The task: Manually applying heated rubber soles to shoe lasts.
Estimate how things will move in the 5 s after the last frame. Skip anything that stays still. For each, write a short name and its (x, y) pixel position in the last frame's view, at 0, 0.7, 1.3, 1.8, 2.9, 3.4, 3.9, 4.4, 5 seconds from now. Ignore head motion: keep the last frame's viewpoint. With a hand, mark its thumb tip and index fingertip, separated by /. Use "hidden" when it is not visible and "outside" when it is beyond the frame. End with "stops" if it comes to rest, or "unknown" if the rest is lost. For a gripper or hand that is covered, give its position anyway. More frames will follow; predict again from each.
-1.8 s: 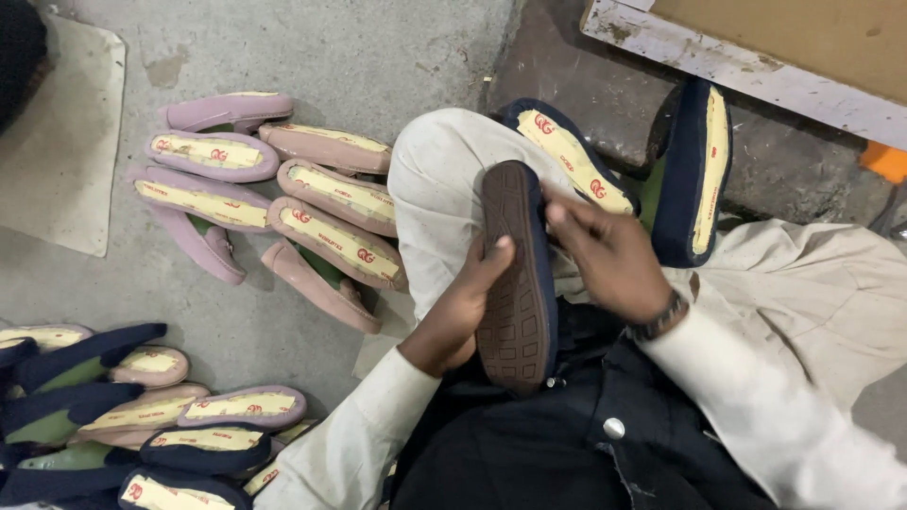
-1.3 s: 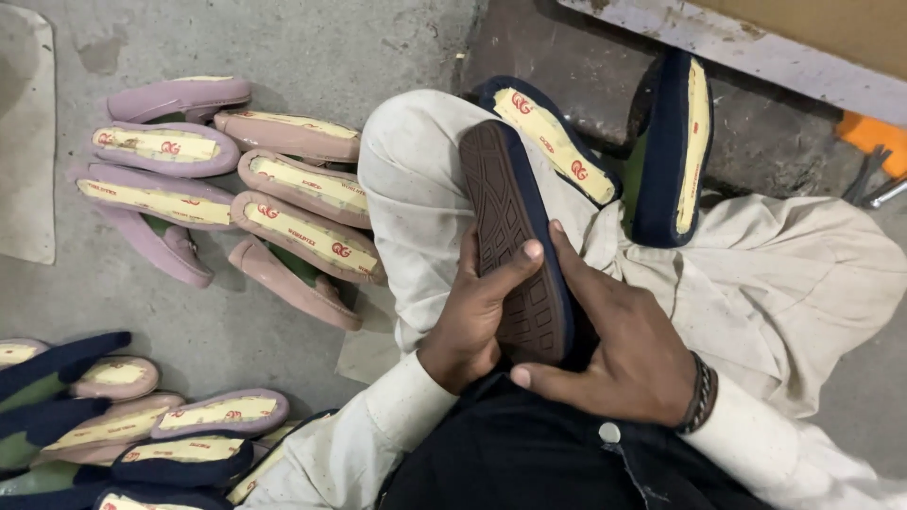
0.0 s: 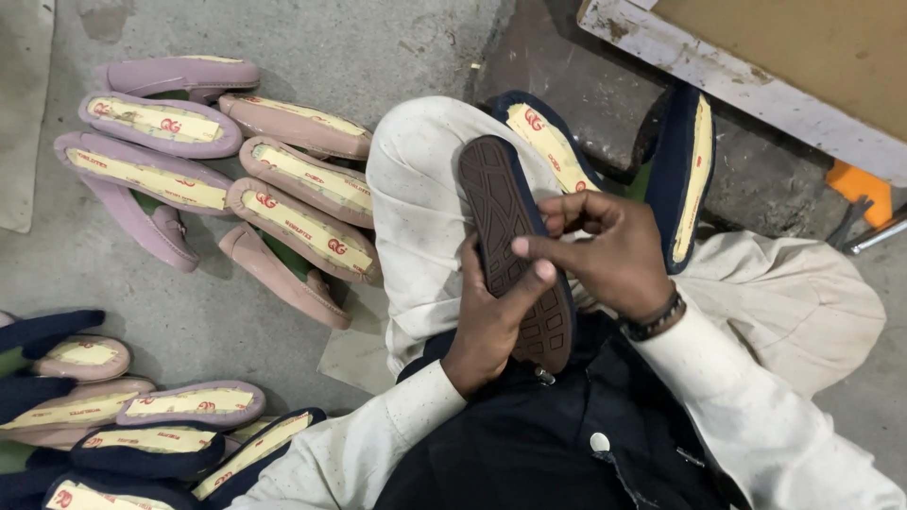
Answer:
navy shoe with brown sole attached: (517, 255) (536, 268) (527, 264) (522, 264) (600, 282) (595, 191) (598, 251) (601, 259) outside
left hand: (556, 268)/(490, 220) (483, 290)/(476, 211) (537, 274)/(512, 187) (535, 262)/(510, 194) (623, 183)/(605, 229) (610, 30)/(566, 114) (644, 218)/(645, 181) (666, 250)/(647, 203) outside/(235, 27)
right hand: (523, 244)/(544, 205) (612, 289)/(604, 237) (554, 301)/(573, 274) (526, 272)/(551, 243) (636, 159)/(631, 223) (578, 329)/(621, 218) (694, 192)/(654, 157) (712, 181)/(643, 172) (648, 224)/(630, 215)

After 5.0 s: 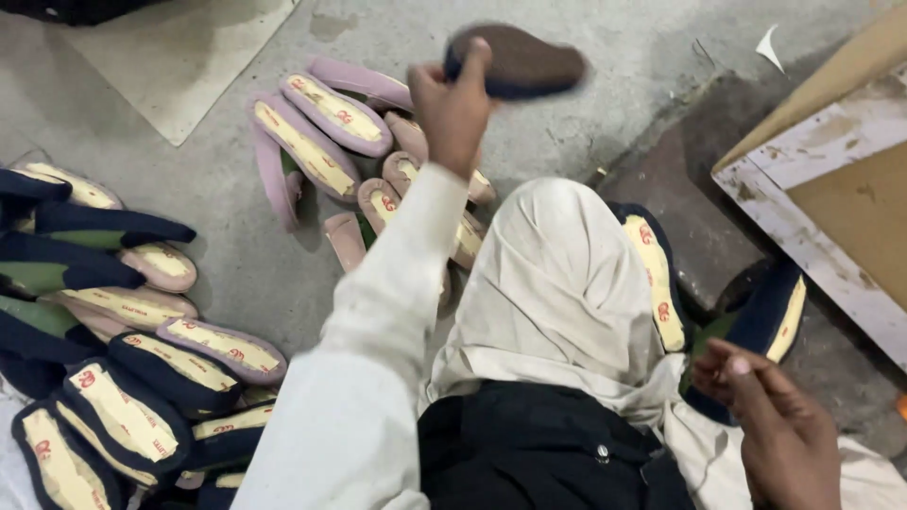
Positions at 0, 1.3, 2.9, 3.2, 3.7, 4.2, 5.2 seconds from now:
navy shoe with brown sole attached: (516, 62) (405, 10) (405, 10) (405, 10) (405, 10) hidden hidden
navy shoe upper on last: (751, 337) (751, 337) (751, 337) (751, 337) (739, 335) (654, 249) (662, 249)
brown rubber sole: hidden hidden (736, 385) (783, 417) outside (714, 335) (682, 307)
brown heating cabinet door: (857, 220) outside outside outside stops
left hand: (478, 44)/(453, 74) outside (763, 372)/(774, 356) (879, 358)/(787, 375) (778, 309)/(737, 270) (690, 207)/(700, 121) (711, 199)/(727, 157)
right hand: (732, 360)/(713, 346) outside outside (809, 446)/(830, 409) outside (745, 300)/(770, 244) (686, 268)/(730, 207)

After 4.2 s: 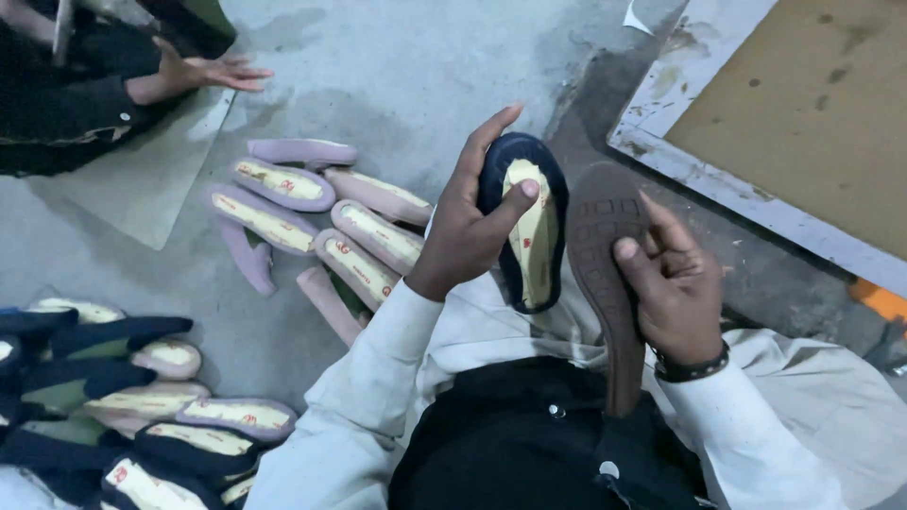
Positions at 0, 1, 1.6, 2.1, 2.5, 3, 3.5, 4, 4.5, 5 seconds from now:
navy shoe upper on last: (526, 222) (504, 210) (485, 227) (530, 266) (540, 265) (529, 257) (530, 258) (540, 264) (577, 244) (553, 252)
brown rubber sole: (612, 280) (557, 264) (548, 278) (586, 285) (557, 290) (547, 288) (539, 292) (540, 295) (542, 313) (533, 310)
left hand: (531, 181)/(518, 111) (530, 172)/(538, 135) (536, 180)/(535, 155) (507, 380)/(474, 326) (516, 377)/(491, 300) (512, 376)/(488, 301) (511, 377)/(486, 302) (512, 378)/(497, 301) (563, 283)/(562, 219) (545, 247)/(560, 210)
right hand: (622, 243)/(635, 189) (562, 230)/(579, 169) (554, 244)/(566, 183) (637, 238)/(670, 196) (588, 246)/(615, 206) (579, 244)/(605, 207) (562, 242)/(586, 209) (569, 242)/(581, 208) (576, 281)/(584, 290) (574, 261)/(603, 229)

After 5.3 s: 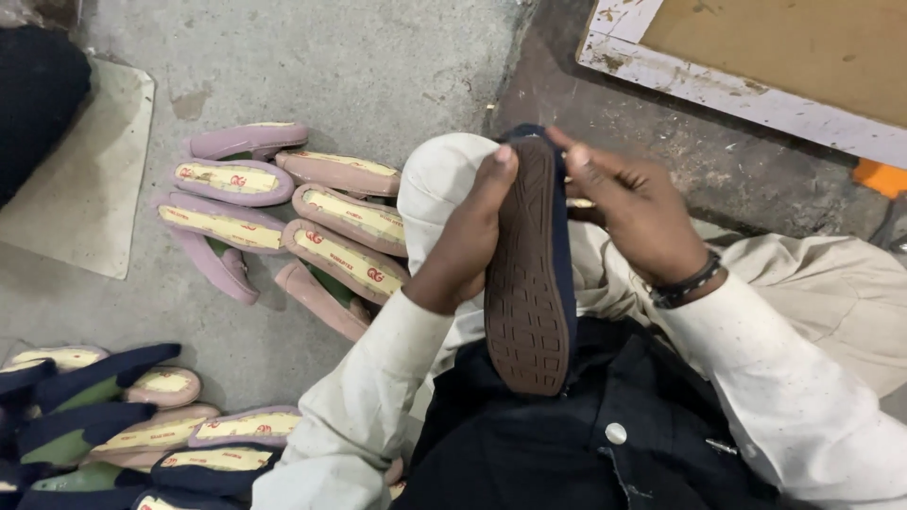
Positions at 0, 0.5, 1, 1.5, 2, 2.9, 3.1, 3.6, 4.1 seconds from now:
navy shoe upper on last: (550, 258) (548, 286) (541, 280) (557, 258) (549, 263) (568, 257) (558, 257) (556, 252) (579, 259)
brown rubber sole: (526, 266) (521, 291) (508, 283) (532, 264) (524, 265) (559, 261) (554, 262) (559, 267) (584, 266)
left hand: (508, 151)/(542, 143) (531, 247)/(510, 206) (524, 293)/(501, 251) (594, 290)/(536, 242) (571, 291)/(519, 245) (564, 267)/(561, 180) (569, 265)/(544, 187) (571, 239)/(553, 194) (568, 192)/(579, 198)
right hand: (570, 158)/(538, 162) (520, 232)/(529, 165) (542, 252)/(543, 224) (590, 328)/(597, 271) (505, 220)/(536, 204) (587, 325)/(599, 288) (581, 308)/(595, 287) (561, 260)/(583, 232) (579, 227)/(581, 200)

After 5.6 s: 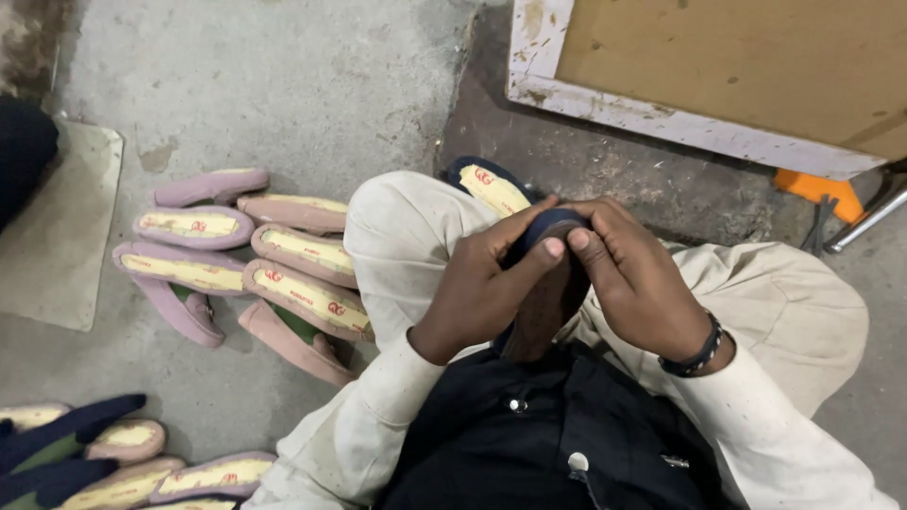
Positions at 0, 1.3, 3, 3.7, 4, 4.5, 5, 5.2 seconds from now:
navy shoe upper on last: (546, 262) (193, 117) (193, 117) (193, 117) (193, 117) hidden hidden hidden
navy shoe upper on last: (490, 187) (490, 187) (490, 187) (490, 187) (490, 187) (490, 187) (521, 219) (521, 205)
brown rubber sole: hidden hidden hidden hidden outside (579, 213) (626, 257) (618, 256)
brown heating cabinet door: (744, 68) (744, 68) (744, 68) (744, 68) (744, 68) (849, 12) (596, 56) (596, 56)
left hand: (562, 239)/(559, 191) (313, 127)/(315, 118) (835, 9)/(819, 10) outside/(870, 14) outside (577, 281)/(578, 208) (511, 168)/(477, 167) (502, 172)/(477, 169)
right hand: (576, 225)/(547, 212) (578, 221)/(579, 236) (897, 261)/(887, 256) (798, 229)/(808, 226) (877, 226)/outside outside (635, 229)/(628, 221) (627, 228)/(623, 230)

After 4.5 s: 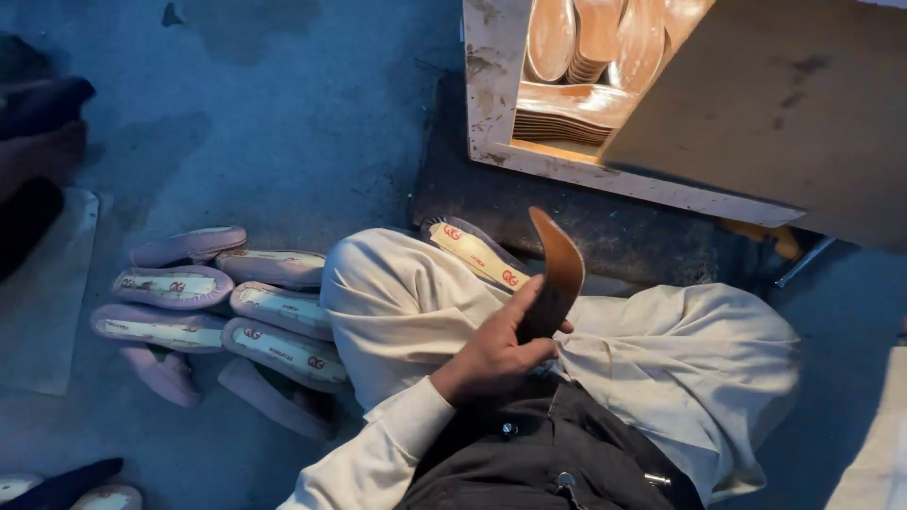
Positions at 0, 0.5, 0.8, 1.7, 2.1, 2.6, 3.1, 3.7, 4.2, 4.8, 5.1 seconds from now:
navy shoe upper on last: (475, 255) (500, 280) (500, 262) (387, 307) (386, 309) (376, 313) (373, 312) (363, 337) (400, 340) (427, 329) (420, 329)
brown rubber sole: (554, 276) (600, 314) (592, 318) (455, 322) (443, 322) (434, 330) (429, 336) (412, 361) (465, 336) (458, 347) (445, 346)
brown heating cabinet door: (772, 113) (553, 176) (553, 176) (553, 176) (553, 176) (553, 176) (553, 176) (553, 176) (553, 176) hidden hidden
left hand: (555, 343)/(553, 271) (489, 231)/(456, 230) (481, 232)/(457, 225) (352, 248)/(369, 207) (317, 260)/(382, 212) (376, 261)/(379, 215) (384, 255)/(383, 228) (378, 289)/(370, 260) (379, 418)/(343, 407) (432, 444)/(405, 365) (427, 442)/(403, 364)
right hand: (846, 199)/outside (607, 289)/(600, 280) (598, 293)/(595, 293) (464, 296)/(468, 240) (451, 292)/(451, 237) (450, 292)/(451, 236) (444, 303)/(444, 246) (418, 332)/(413, 279) (513, 294)/(528, 245) (475, 293)/(490, 250) (463, 290)/(474, 252)

